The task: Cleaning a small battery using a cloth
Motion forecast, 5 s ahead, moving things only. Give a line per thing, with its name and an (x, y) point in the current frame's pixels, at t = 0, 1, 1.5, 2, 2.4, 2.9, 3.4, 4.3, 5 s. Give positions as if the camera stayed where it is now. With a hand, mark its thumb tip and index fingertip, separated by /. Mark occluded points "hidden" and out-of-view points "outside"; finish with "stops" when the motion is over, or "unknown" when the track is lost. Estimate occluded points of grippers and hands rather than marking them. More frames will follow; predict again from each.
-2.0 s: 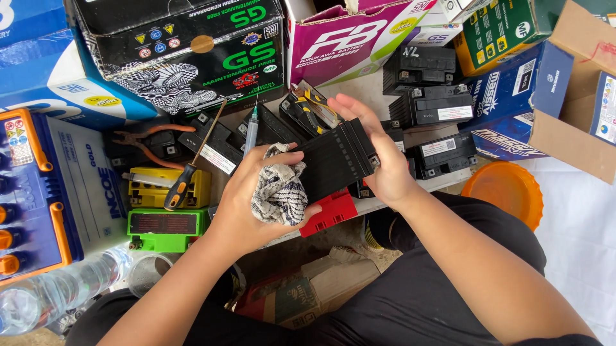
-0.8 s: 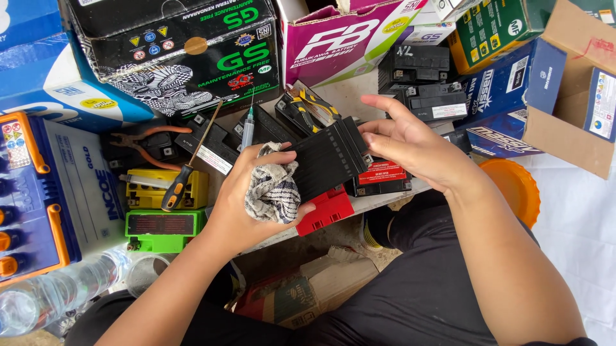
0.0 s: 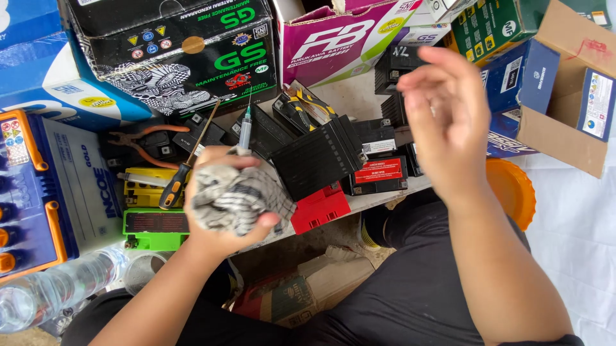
white checkered cloth: (241, 197) (317, 164) (310, 160) (310, 157) (305, 158) (282, 177) (279, 172) (325, 145) (277, 198)
left hand: (279, 213)/(245, 163) (307, 205)/(276, 139) (306, 206)/(282, 143) (306, 205)/(282, 143) (306, 206)/(280, 143) (299, 203)/(282, 149) (299, 202)/(282, 155) (307, 205)/(287, 145) (293, 207)/(286, 147)
right hand: (406, 94)/(426, 50) (325, 182)/(302, 139) (322, 174)/(300, 137) (321, 167)/(302, 133) (318, 168)/(297, 133) (296, 182)/(277, 156) (290, 181)/(274, 147) (339, 161)/(314, 122) (297, 209)/(271, 179)

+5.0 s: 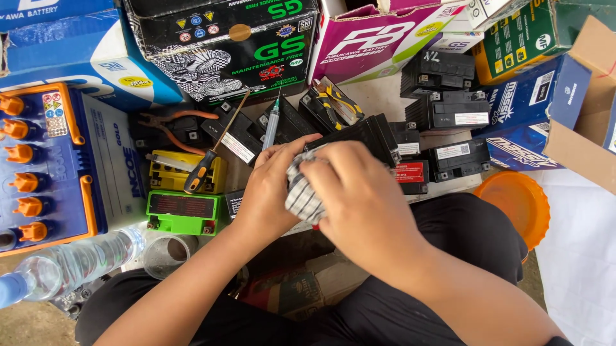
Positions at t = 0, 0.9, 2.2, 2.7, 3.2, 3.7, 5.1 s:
small black battery: (350, 150) (350, 156) hidden (341, 159) (341, 159) (345, 157) (338, 156)
white checkered cloth: (308, 189) (315, 165) (318, 160) (233, 143) (271, 147) (279, 149) (286, 173)
left hand: (316, 201)/(317, 140) (321, 199)/(307, 147) (339, 249)/(269, 119) (253, 164)/(220, 118) (282, 166)/(268, 122) (286, 167)/(277, 125) (324, 210)/(306, 137)
right hand: (325, 202)/(306, 169) (329, 174)/(314, 132) (294, 167)/(315, 104) (313, 220)/(306, 107) (303, 209)/(345, 105) (306, 183)/(354, 97) (381, 154)/(379, 101)

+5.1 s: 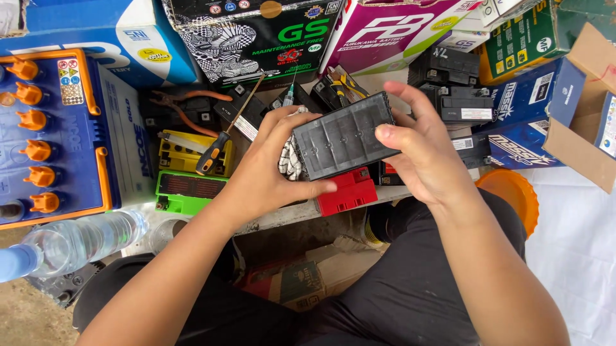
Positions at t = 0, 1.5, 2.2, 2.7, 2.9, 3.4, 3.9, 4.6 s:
small black battery: (346, 136) (362, 141) (370, 132) (356, 137) (352, 139) stops
white checkered cloth: (294, 154) (294, 143) (400, 141) (327, 136) (365, 118) (366, 112) (371, 106) (354, 98)
left hand: (330, 191)/(315, 119) (310, 143)/(308, 106) (353, 214)/(334, 120) (329, 180)/(320, 127) (341, 180)/(322, 118) stops
right hand: (387, 136)/(384, 87) (389, 134)/(387, 99) (389, 139)/(419, 111) (331, 152)/(325, 108) (371, 142)/(361, 94) (369, 131)/(361, 90) (371, 124)/(365, 84) (359, 118)/(351, 76)

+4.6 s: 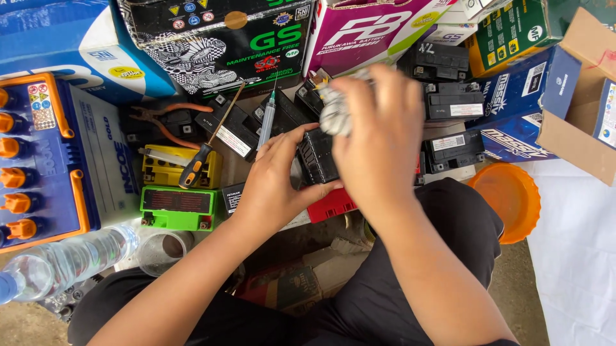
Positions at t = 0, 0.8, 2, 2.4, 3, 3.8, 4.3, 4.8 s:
small black battery: (340, 149) (345, 150) (343, 149) (356, 144) (351, 150) (356, 144) (353, 145) (351, 148)
white checkered cloth: (342, 106) (351, 150) (359, 125) (292, 145) (346, 121) (293, 146) (322, 133) (374, 116)
left hand: (335, 189)/(312, 127) (323, 191)/(316, 129) (334, 190)/(312, 130) (323, 186)/(309, 130) (331, 190)/(317, 130) (320, 188)/(309, 134) (325, 187)/(311, 134) (339, 189)/(323, 127)
right hand: (349, 125)/(336, 84) (344, 164)/(342, 131) (359, 143)/(354, 102) (299, 157)/(293, 119) (344, 140)/(344, 97) (298, 166)/(281, 129) (325, 152)/(315, 112) (370, 134)/(371, 94)

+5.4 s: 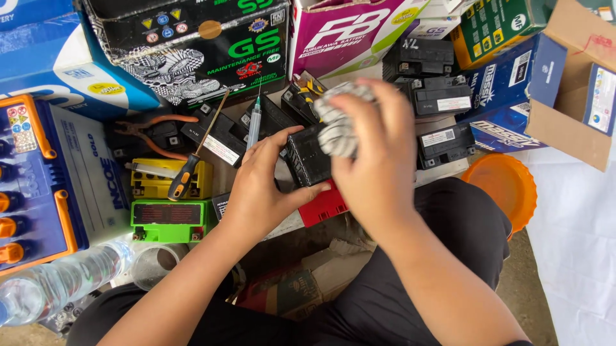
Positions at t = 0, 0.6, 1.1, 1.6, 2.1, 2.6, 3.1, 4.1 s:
small black battery: (328, 149) (326, 149) (326, 150) (338, 145) (326, 149) (325, 148) (339, 145) (339, 142)
white checkered cloth: (342, 120) (346, 114) (326, 152) (290, 156) (318, 114) (350, 125) (295, 156) (299, 132)
left hand: (321, 191)/(298, 131) (321, 191)/(297, 133) (313, 192)/(296, 132) (302, 194)/(294, 145) (317, 190)/(293, 129) (320, 190)/(295, 131) (308, 191)/(291, 143) (312, 189)/(291, 135)
right hand: (340, 137)/(335, 99) (342, 131)/(339, 92) (324, 173)/(315, 136) (293, 178)/(274, 140) (317, 130)/(309, 91) (352, 146)/(343, 108) (298, 178)/(284, 142) (297, 144)/(290, 114)

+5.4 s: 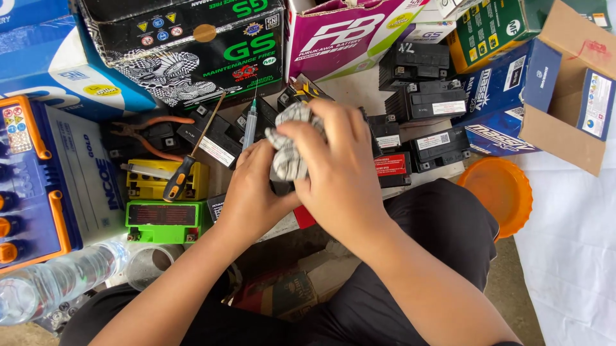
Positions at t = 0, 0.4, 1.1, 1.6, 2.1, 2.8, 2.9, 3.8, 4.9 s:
small black battery: (333, 149) (322, 151) (322, 155) (322, 153) (333, 147) (333, 145) (332, 147) (320, 153) (321, 153)
white checkered cloth: (292, 144) (344, 130) (337, 134) (333, 157) (298, 183) (283, 152) (282, 155) (323, 155) (336, 150)
left hand: (304, 194)/(287, 138) (317, 194)/(292, 134) (315, 193)/(291, 135) (313, 194)/(292, 136) (301, 193)/(297, 138) (297, 188)/(287, 144) (299, 189)/(289, 148) (305, 196)/(293, 138) (311, 195)/(291, 136)
right hand: (304, 166)/(284, 128) (347, 156)/(336, 115) (340, 152)/(327, 119) (337, 179)/(328, 148) (309, 205)/(291, 171) (296, 171)/(275, 132) (292, 175)/(271, 137) (324, 177)/(313, 139) (331, 169)/(330, 138)

